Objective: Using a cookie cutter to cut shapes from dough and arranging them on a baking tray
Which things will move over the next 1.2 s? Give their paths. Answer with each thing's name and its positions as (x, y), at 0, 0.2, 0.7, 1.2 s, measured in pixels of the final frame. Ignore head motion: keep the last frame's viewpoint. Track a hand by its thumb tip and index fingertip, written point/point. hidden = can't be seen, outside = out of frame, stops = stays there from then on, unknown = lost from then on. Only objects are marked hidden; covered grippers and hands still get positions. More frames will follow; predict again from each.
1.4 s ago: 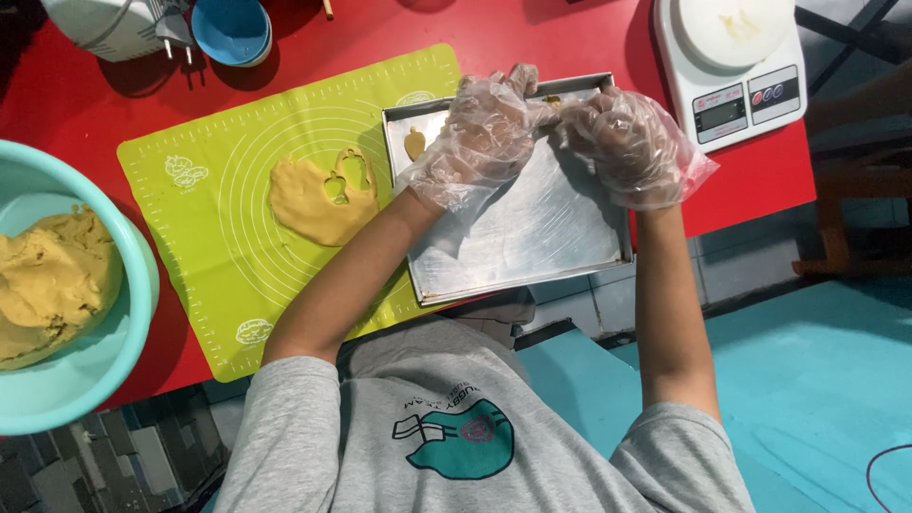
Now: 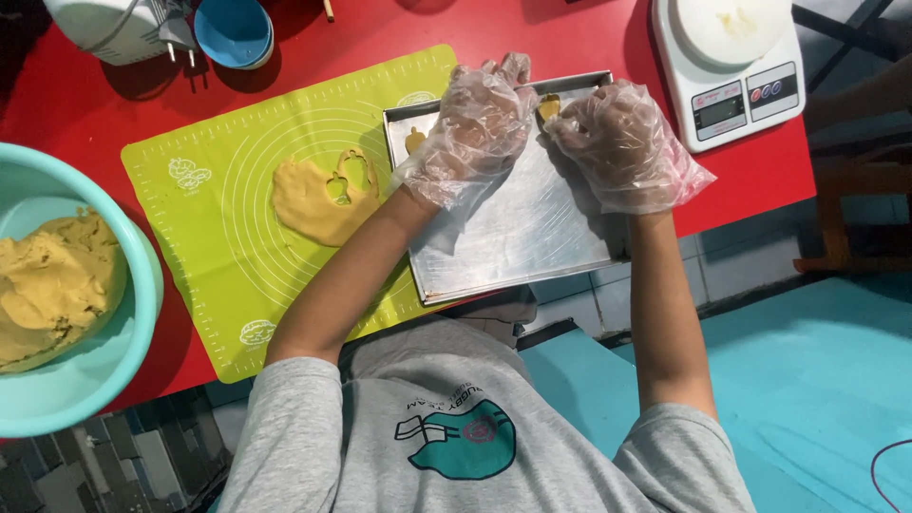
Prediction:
left hand: (463, 72)/(516, 81) (464, 73)/(513, 81) (555, 113)/(544, 69) (479, 43)/(542, 51)
right hand: (550, 135)/(561, 105) (554, 116)/(575, 114) (563, 109)/(573, 107) (576, 140)/(585, 110)

